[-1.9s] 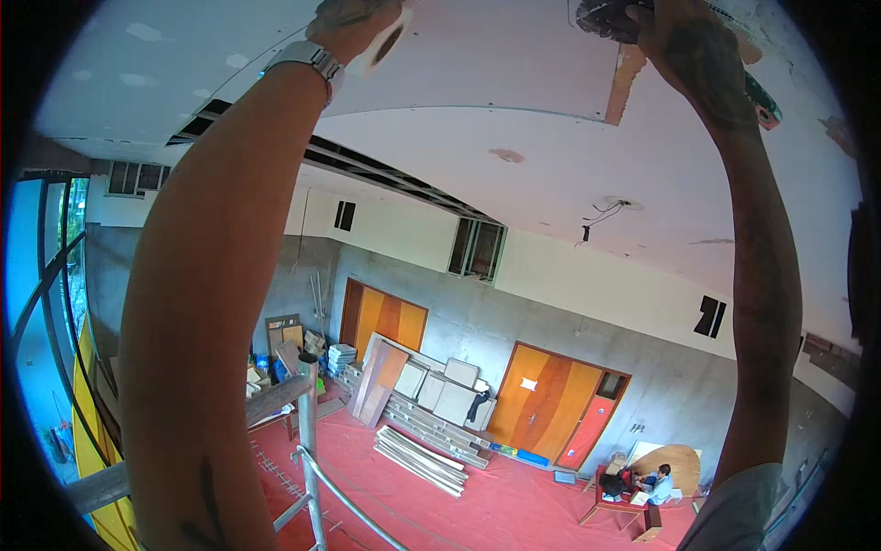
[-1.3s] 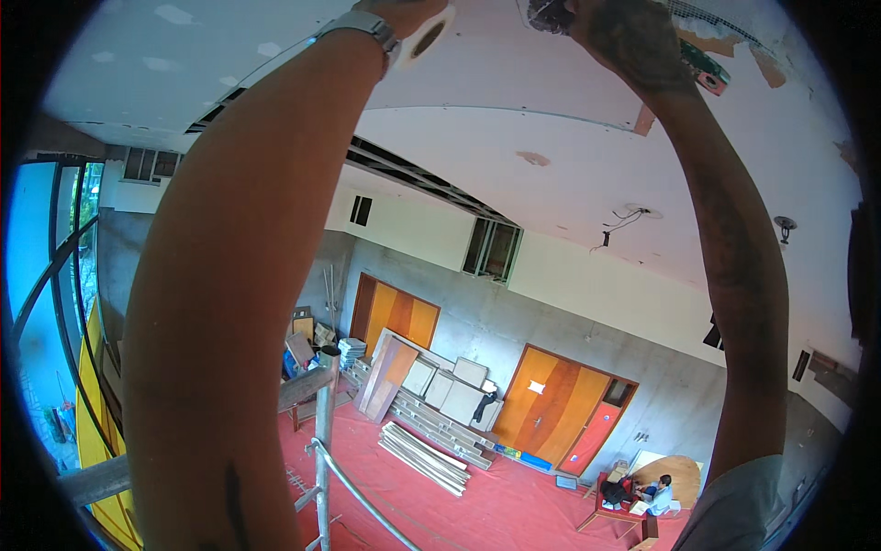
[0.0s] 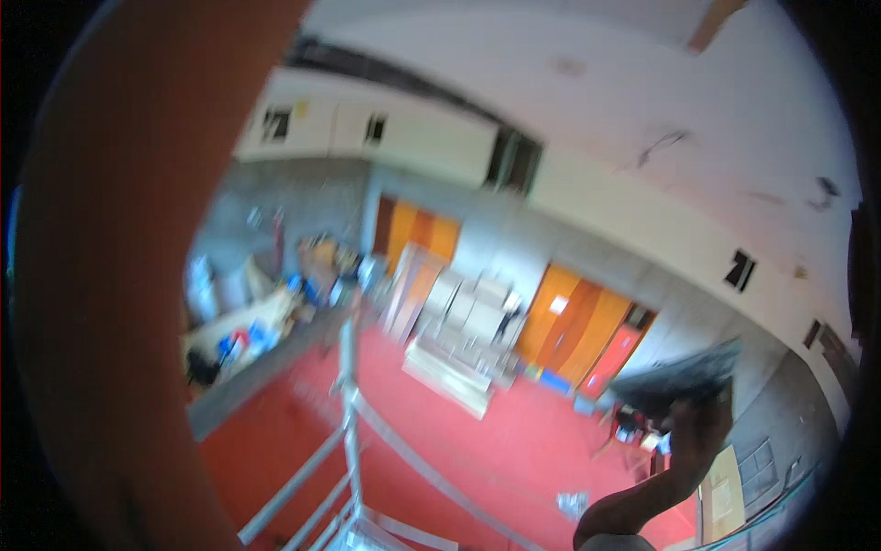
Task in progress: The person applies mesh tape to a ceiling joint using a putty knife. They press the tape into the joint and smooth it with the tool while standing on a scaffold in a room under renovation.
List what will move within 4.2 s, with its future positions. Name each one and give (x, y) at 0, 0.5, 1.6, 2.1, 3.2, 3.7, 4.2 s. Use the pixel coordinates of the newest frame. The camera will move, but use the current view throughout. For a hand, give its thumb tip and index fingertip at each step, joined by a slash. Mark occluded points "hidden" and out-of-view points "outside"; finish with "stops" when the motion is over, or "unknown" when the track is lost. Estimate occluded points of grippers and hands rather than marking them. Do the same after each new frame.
wide metal putty knife: (681, 382) (447, 540) (455, 425) (590, 278) outside outside outside
right hand: (682, 403)/(706, 370) (465, 548)/(460, 525) (465, 446)/(461, 427) (606, 323)/(620, 294) unknown

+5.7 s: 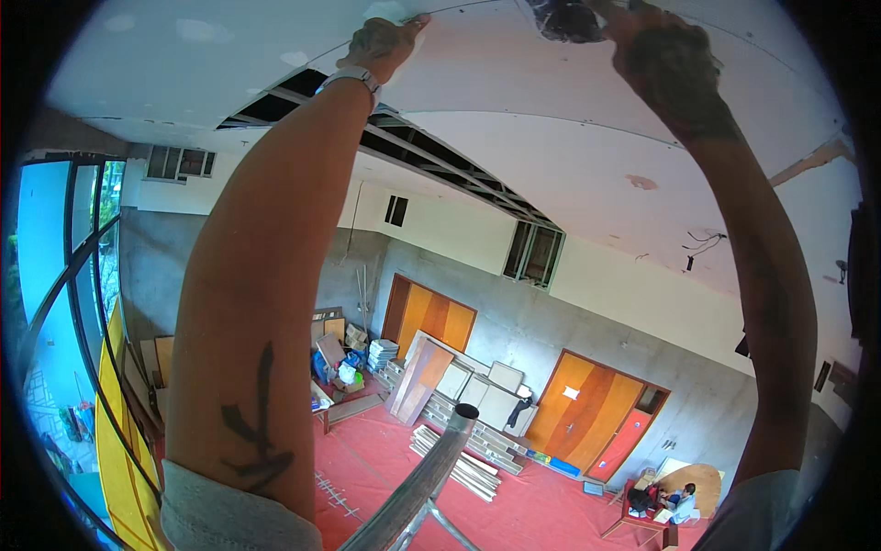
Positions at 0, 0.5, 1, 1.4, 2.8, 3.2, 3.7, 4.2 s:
roll of white mesh tape: (390, 15) (393, 33) (395, 47) (359, 119) (379, 48) (385, 54) (337, 84) (303, 133)
wide metal putty knife: (571, 18) (477, 19) (447, 28) (452, 35) (421, 58) (421, 52) (408, 55) (397, 56)
left hand: (428, 21)/(386, 37) (419, 12)/(389, 29) (415, 67)/(378, 47) (375, 72)/(324, 83) (399, 42)/(390, 29) (402, 81)/(366, 37) (366, 112)/(343, 90) (316, 124)/(293, 134)
right hand: (631, 37)/outside (521, 34)/(503, 9) (486, 39)/(474, 18) (485, 38)/(482, 23) (460, 74)/(445, 48) (454, 64)/(460, 62) (436, 67)/(441, 64) (428, 66)/(427, 52)

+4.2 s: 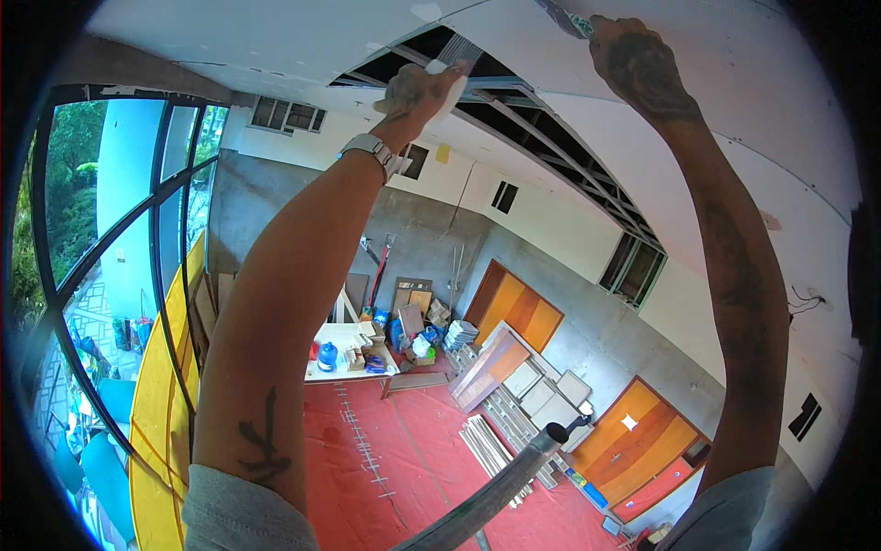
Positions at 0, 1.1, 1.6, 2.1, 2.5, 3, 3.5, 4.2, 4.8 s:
roll of white mesh tape: (445, 88) (469, 64) (451, 96) (472, 68) (452, 51) (446, 55) (437, 115) (446, 87) (449, 81)
wide metal putty knife: (567, 21) (528, 21) (526, 22) (503, 24) (488, 24) (473, 19) (492, 29) (480, 33) (480, 29)
left hand: (462, 81)/(432, 88) (488, 87)/(456, 70) (471, 115)/(450, 107) (484, 95)/(482, 77) (473, 63)/(430, 48) (457, 43)/(431, 28) (456, 100)/(436, 96) (464, 69)/(432, 64) (465, 65)/(435, 59)
right hand: (601, 39)/(600, 24) (556, 53)/(555, 41) (548, 43)/(553, 37) (522, 40)/(523, 36) (508, 41)/(511, 37) (487, 29)/(490, 26) (505, 41)/(507, 38) (498, 42)/(501, 44) (496, 36)/(500, 33)

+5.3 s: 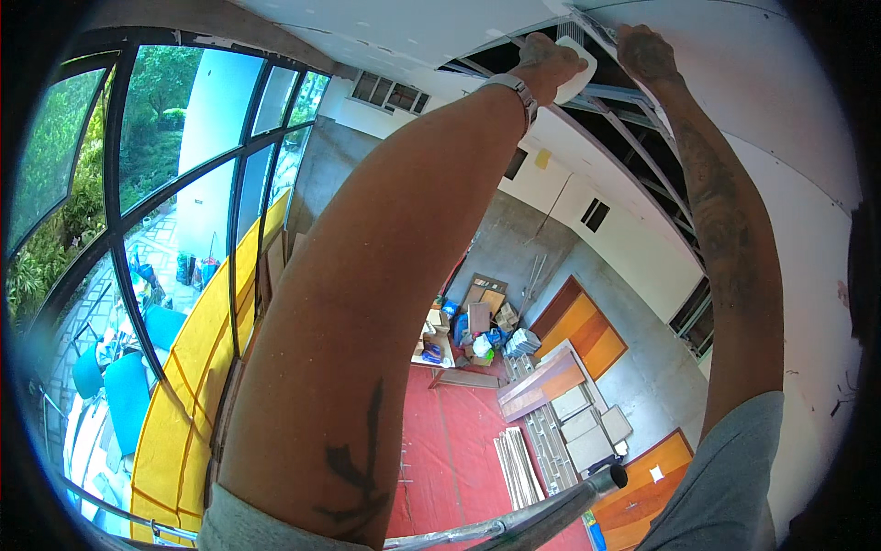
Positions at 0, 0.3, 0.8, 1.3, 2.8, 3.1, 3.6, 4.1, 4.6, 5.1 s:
roll of white mesh tape: (575, 72) (571, 69) (610, 99) (583, 315) hidden hidden outside outside outside outside
wide metal putty knife: (603, 29) (599, 28) (608, 26) (619, 201) hidden hidden hidden hidden outside outside
left hand: (545, 82)/(579, 66) (532, 79)/(573, 64) (617, 120)/(600, 91) (572, 311)/(582, 296) unknown
right hand: (622, 38)/(624, 37) (617, 41)/(618, 40) (630, 39)/(635, 36) (674, 282)/(678, 238) unknown

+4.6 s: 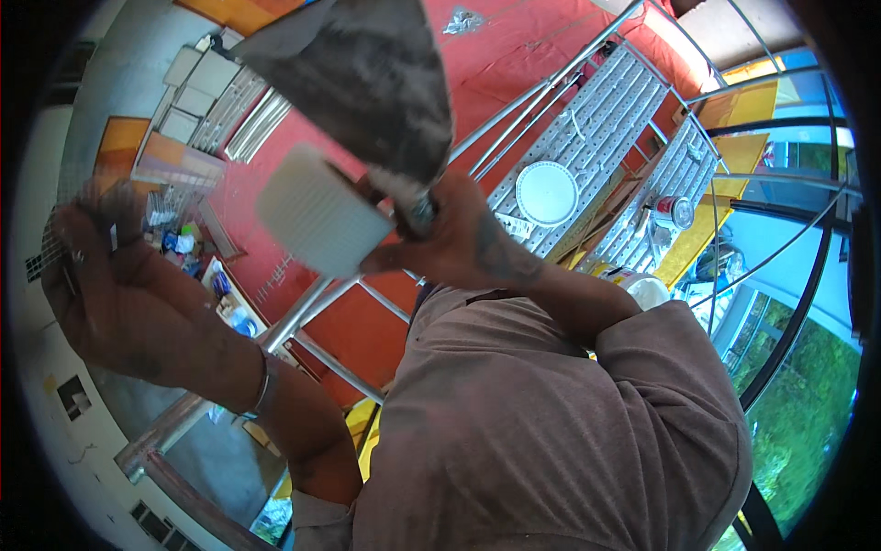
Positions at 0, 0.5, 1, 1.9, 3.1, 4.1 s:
roll of white mesh tape: (322, 214) (371, 149) (314, 189) (238, 79) hidden hidden
wide metal putty knife: (369, 96) (397, 96) (347, 108) outside hidden hidden
left hand: (71, 217)/(79, 202) (244, 162)/(241, 158) (216, 149)/(192, 137) (97, 50)/(102, 45) unknown
right hand: (372, 272)/(363, 194) (384, 186)/(390, 149) (338, 225)/(338, 187) (265, 115)/(273, 79) unknown

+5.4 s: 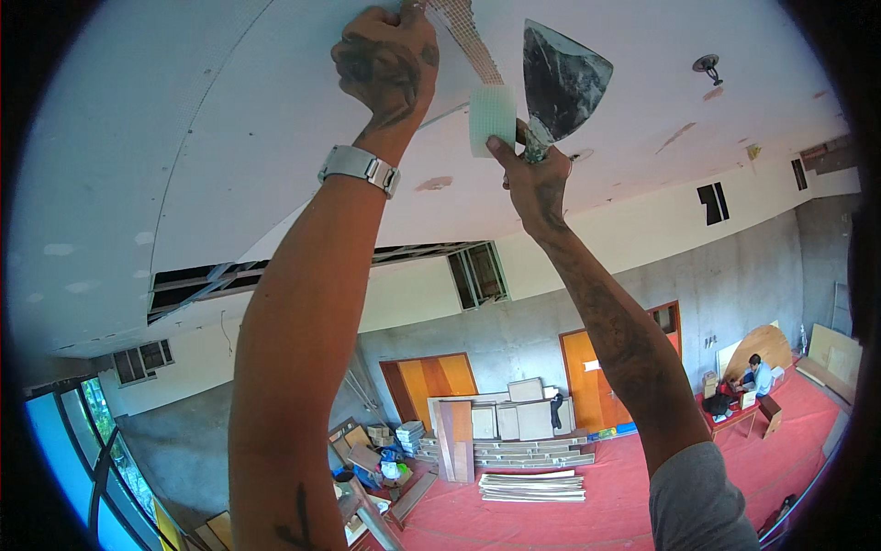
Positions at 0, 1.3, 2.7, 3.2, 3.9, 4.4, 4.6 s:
roll of white mesh tape: (493, 121) (492, 104) (501, 79) hidden hidden (496, 64) (501, 81)
wide metal putty knife: (560, 85) (574, 65) outside outside outside (492, 49) (501, 54)
left hand: (417, 8)/(404, 45) (467, 94)/(452, 76) (508, 73)/(482, 69) (525, 103)/(500, 98) (489, 60)/(478, 72) (503, 66)/(495, 71) (523, 80)/(487, 79)
right hand: (489, 141)/(502, 125) (494, 115)/(522, 111) outside outside outside (472, 17)/(473, 7) (497, 28)/(498, 21)

